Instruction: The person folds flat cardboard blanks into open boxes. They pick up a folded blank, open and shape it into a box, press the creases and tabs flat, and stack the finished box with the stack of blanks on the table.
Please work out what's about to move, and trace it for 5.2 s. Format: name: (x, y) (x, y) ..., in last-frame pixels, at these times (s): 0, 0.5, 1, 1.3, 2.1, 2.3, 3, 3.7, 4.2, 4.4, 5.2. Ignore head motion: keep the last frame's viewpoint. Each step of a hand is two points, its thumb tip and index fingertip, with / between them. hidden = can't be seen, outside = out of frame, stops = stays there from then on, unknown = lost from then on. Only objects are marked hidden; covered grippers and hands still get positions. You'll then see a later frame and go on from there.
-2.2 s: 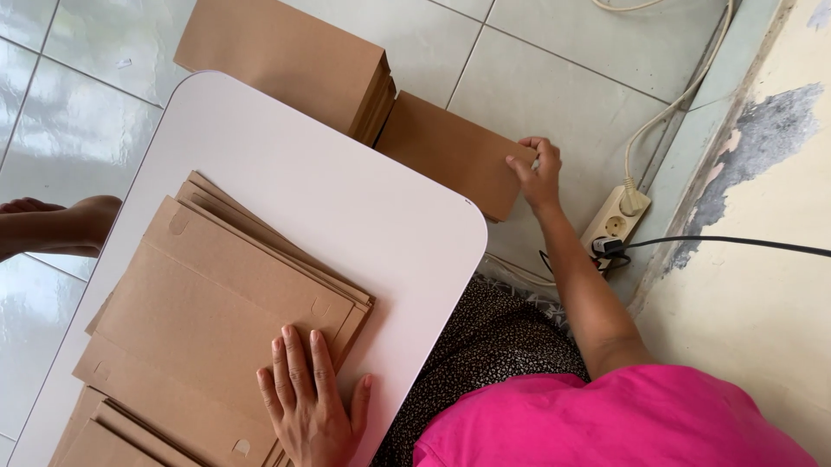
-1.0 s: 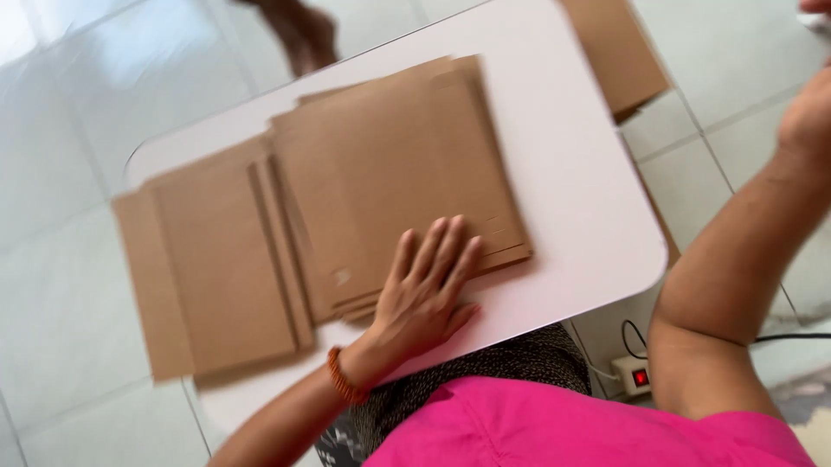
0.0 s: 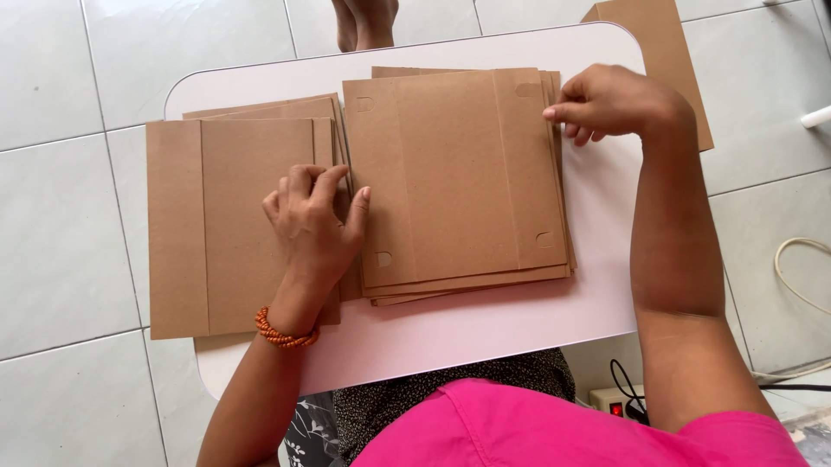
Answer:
flat cardboard box blank with flaps: (454, 176) (458, 181) (453, 190) (440, 179) (429, 152) (392, 120) (441, 181) (443, 179) (458, 212) (481, 231) (467, 219)
left hand: (366, 189)/(346, 168) (379, 199)/(355, 166) (387, 208)/(337, 151) (366, 187)/(351, 176) (335, 139)/(330, 142) (290, 118)/(295, 119) (464, 264)/(489, 240) (496, 235)/(478, 179) (468, 299)/(510, 265) (450, 317)/(472, 309) (426, 321)/(473, 273)
right hand: (552, 115)/(570, 134) (535, 139)/(565, 148) (521, 142)/(561, 150) (513, 139)/(551, 144) (530, 75)/(550, 131) (551, 61)/(551, 126) (526, 93)/(553, 120) (515, 117)/(554, 126) (524, 87)/(556, 123) (529, 93)/(551, 80) (465, 157)/(480, 87)

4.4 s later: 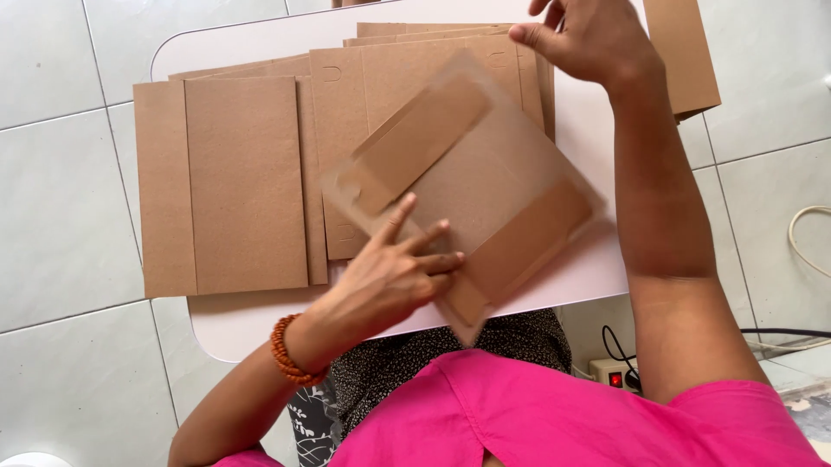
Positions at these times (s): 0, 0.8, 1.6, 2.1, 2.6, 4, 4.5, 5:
flat cardboard box blank with flaps: (462, 195) (447, 182) (400, 150) (389, 139) (389, 140) (380, 130) stops
left hand: (432, 286)/(455, 277) (408, 291)/(454, 239) (359, 169)/(328, 135) (479, 235)/(453, 159) (466, 209)/(453, 170) (465, 199)/(462, 207) (461, 192)/(461, 189) (464, 208)/(472, 202)
right hand: (511, 41)/(536, 25) (444, 116)/(457, 36) (496, 141)/(526, 128) (494, 197)/(522, 145) (514, 168)/(523, 146) (484, 201)/(525, 143) (529, 181)/(528, 172) (492, 211)/(480, 207)

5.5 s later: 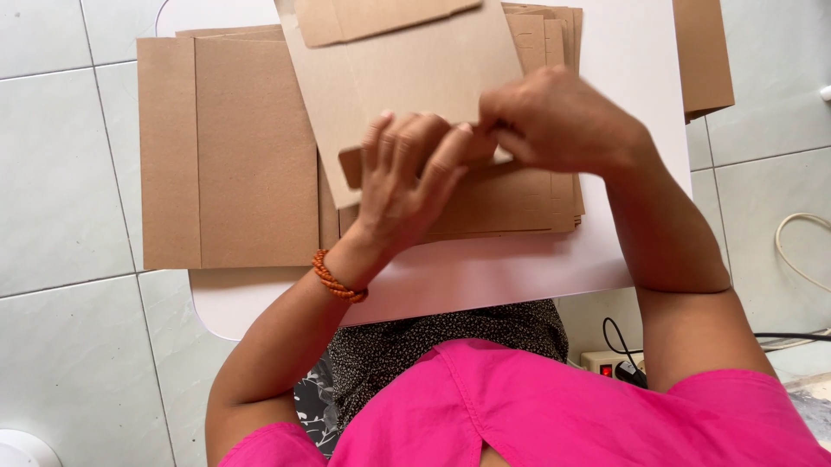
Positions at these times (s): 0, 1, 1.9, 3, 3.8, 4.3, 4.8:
flat cardboard box blank with flaps: (403, 80) (427, 76) (433, 88) (425, 106) (422, 98) (418, 95) (423, 90)
left hand: (470, 152)/(468, 127) (421, 162)/(405, 145) (407, 169)/(433, 132) (406, 195)/(412, 128) (392, 145)/(402, 105) (497, 208)/(480, 152) (525, 209)/(477, 139)
right hand: (501, 128)/(494, 132) (513, 134)/(506, 134) (515, 154)/(508, 141) (493, 180)/(519, 141) (495, 183)/(510, 141) (474, 109)/(496, 127) (472, 93)/(500, 122)

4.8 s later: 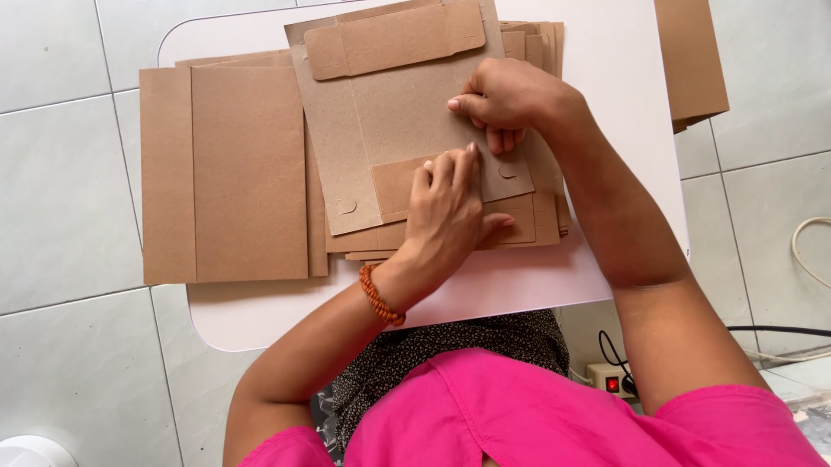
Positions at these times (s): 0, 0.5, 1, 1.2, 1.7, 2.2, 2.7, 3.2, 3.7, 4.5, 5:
left hand: (515, 220)/(465, 152) (514, 252)/(459, 196) (513, 225)/(455, 193) (517, 269)/(461, 212) (511, 241)/(450, 208) (486, 257)/(439, 179) (446, 275)/(384, 207) (457, 260)/(382, 184) (487, 261)/(445, 167) (509, 221)/(449, 182) (474, 260)/(456, 227)

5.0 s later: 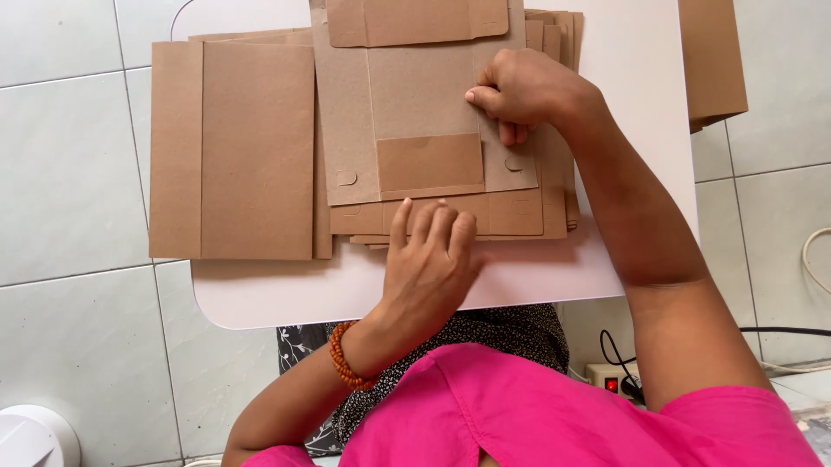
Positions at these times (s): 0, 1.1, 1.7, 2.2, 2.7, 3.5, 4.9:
flat cardboard box blank with flaps: (425, 88) (364, 167) (448, 169) (469, 178) (473, 183) (469, 186) (518, 121)
folded brown cardboard sleeve: (232, 150) (154, 154) (115, 176) (115, 176) (138, 180) (140, 177) (249, 194)
left hand: (484, 254)/(468, 220) (342, 173)/(315, 180) (175, 142)/(147, 109) (179, 196)/(156, 200) (226, 219)/(216, 190) (197, 204)/(126, 228) (228, 186)/(160, 133)
right hand: (475, 99)/(499, 129) (522, 90)/(526, 70) (479, 106)/(479, 82) (493, 117)/(495, 84) (495, 117)/(497, 85) (494, 120)/(500, 92) (587, 45)/outside

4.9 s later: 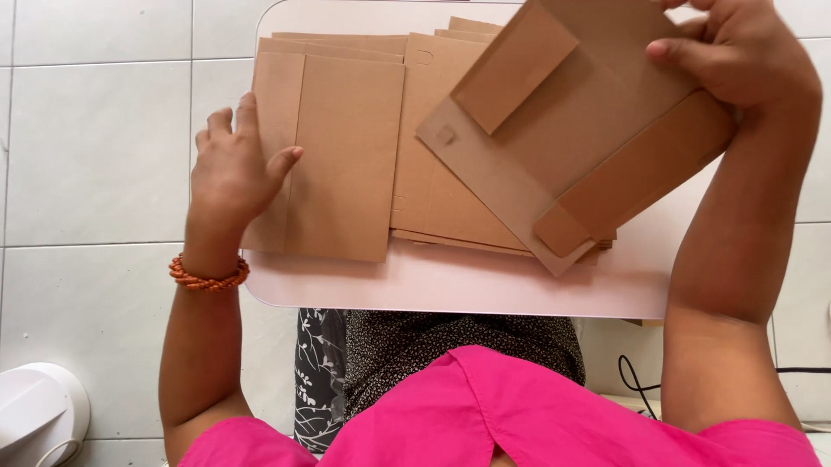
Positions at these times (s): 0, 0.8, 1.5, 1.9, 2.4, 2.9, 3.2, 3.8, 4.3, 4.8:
flat cardboard box blank with flaps: (578, 123) (502, 133) (495, 135) (491, 138) (482, 126) (463, 94) (471, 92) stops
left hand: (297, 151)/(245, 94) (521, 171)/(521, 96) (517, 167)/(520, 108) (502, 253)/(503, 176) (503, 219)/(514, 177) (515, 166)/(530, 149) (519, 158)/(520, 143) (516, 175)/(505, 174) (479, 189)/(489, 157) (418, 146)/(429, 149)
right hand: (660, 56)/(653, 8) (596, 125)/(617, 116) (569, 213)/(578, 195) (568, 236)/(576, 188) (571, 199)/(571, 191) (561, 158)/(556, 144) (534, 174)/(530, 181) (534, 184)/(541, 186) (536, 183)/(531, 187) (534, 185)/(525, 188)

